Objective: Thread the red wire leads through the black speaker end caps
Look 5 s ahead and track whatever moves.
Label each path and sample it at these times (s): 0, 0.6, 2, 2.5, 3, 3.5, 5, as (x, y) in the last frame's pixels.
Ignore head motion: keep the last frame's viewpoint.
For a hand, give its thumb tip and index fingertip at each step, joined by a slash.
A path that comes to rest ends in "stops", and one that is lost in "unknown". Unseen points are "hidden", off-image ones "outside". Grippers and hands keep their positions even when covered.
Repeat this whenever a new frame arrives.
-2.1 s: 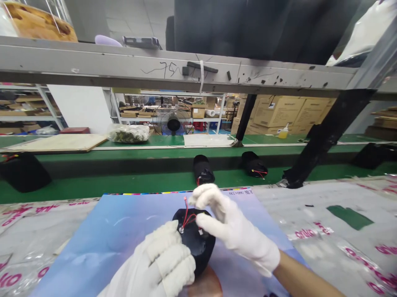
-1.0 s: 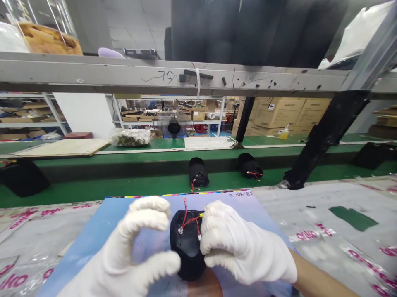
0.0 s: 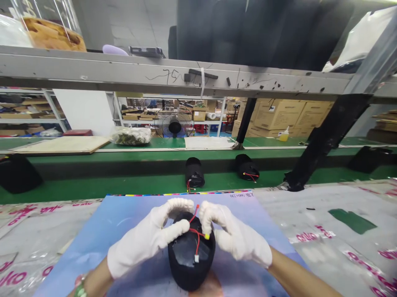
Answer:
black cylindrical speaker with red wires: (192, 250) (195, 248) (198, 250) (172, 231) (138, 162) stops
black cylindrical speaker with red wires: (195, 172) (195, 172) (195, 172) (195, 172) (195, 172) hidden (196, 222)
left hand: (188, 221)/(194, 207) (169, 248)/(175, 222) (175, 218)/(183, 221) (160, 193)/(163, 177) (93, 153)/(92, 147) (156, 156)/(151, 148) (198, 242)/(183, 194)
right hand: (211, 231)/(211, 234) (222, 246)/(216, 250) (220, 222)/(205, 206) (169, 269)/(181, 190) (147, 161)/(151, 157) unknown

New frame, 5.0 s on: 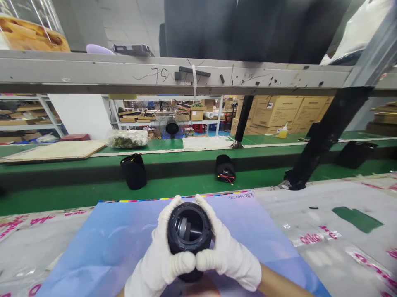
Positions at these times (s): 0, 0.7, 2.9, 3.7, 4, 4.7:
black cylindrical speaker with red wires: (189, 237) (191, 239) (189, 238) (181, 236) stops
right hand: (197, 272)/(196, 199) (196, 293)/(178, 207) (198, 225)/(204, 193) (210, 255)/(200, 243) (195, 254)/(189, 238) (194, 253)/(184, 228)

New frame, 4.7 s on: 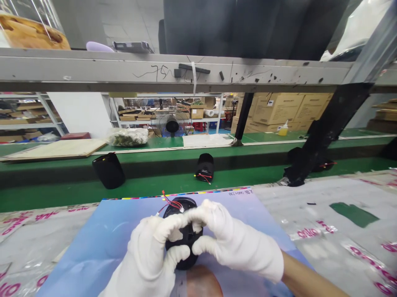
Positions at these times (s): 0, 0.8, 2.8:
black cylindrical speaker with red wires: (182, 233) (183, 231) (174, 242)
left hand: (177, 239)/(181, 222) (186, 255)/(190, 241) (175, 269)/(180, 263)
right hand: (194, 245)/(185, 221) (198, 247)/(185, 220) (193, 264)/(192, 269)

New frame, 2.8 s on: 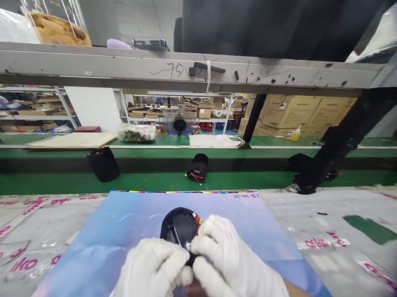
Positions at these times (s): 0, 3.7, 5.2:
black cylindrical speaker with red wires: (181, 238) (186, 239) (141, 164)
left hand: (181, 263)/(185, 258) (177, 264)/(180, 228) outside
right hand: (200, 260)/(198, 265) (202, 227)/(202, 233) (147, 158)/(151, 153)

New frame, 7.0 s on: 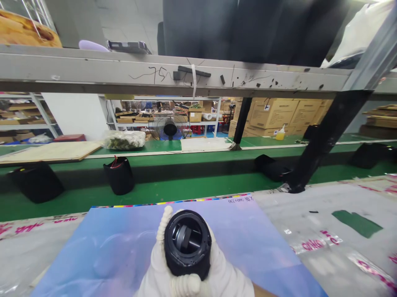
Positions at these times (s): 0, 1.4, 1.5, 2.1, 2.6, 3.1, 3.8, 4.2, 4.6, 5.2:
black cylindrical speaker with red wires: (187, 247) (191, 249) (192, 249) (191, 249) (191, 253) (189, 253) (191, 250) (182, 256) (192, 247) (195, 235)
left hand: (191, 280)/(166, 209) (197, 268)/(193, 202) (198, 269)/(198, 210) (190, 258)/(186, 207) (178, 231)/(177, 203) (176, 226)/(178, 198) (180, 224)/(181, 200) (158, 210)/(171, 212) unknown

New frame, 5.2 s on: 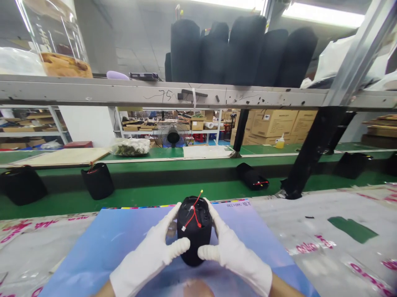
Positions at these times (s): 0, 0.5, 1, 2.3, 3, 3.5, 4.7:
black cylindrical speaker with red wires: (194, 230) (195, 231) (194, 231) (193, 229) (193, 229) (193, 225) (196, 222)
left hand: (187, 237)/(181, 203) (203, 248)/(193, 200) (203, 250)/(198, 213) (114, 204)/(142, 184) (153, 208)/(158, 195) unknown
right hand: (200, 252)/(204, 199) (193, 214)/(187, 187) (189, 211)/(184, 185) (211, 241)/(174, 220) (231, 196)/(217, 176) (215, 239)/(210, 221) (204, 237)/(202, 211)

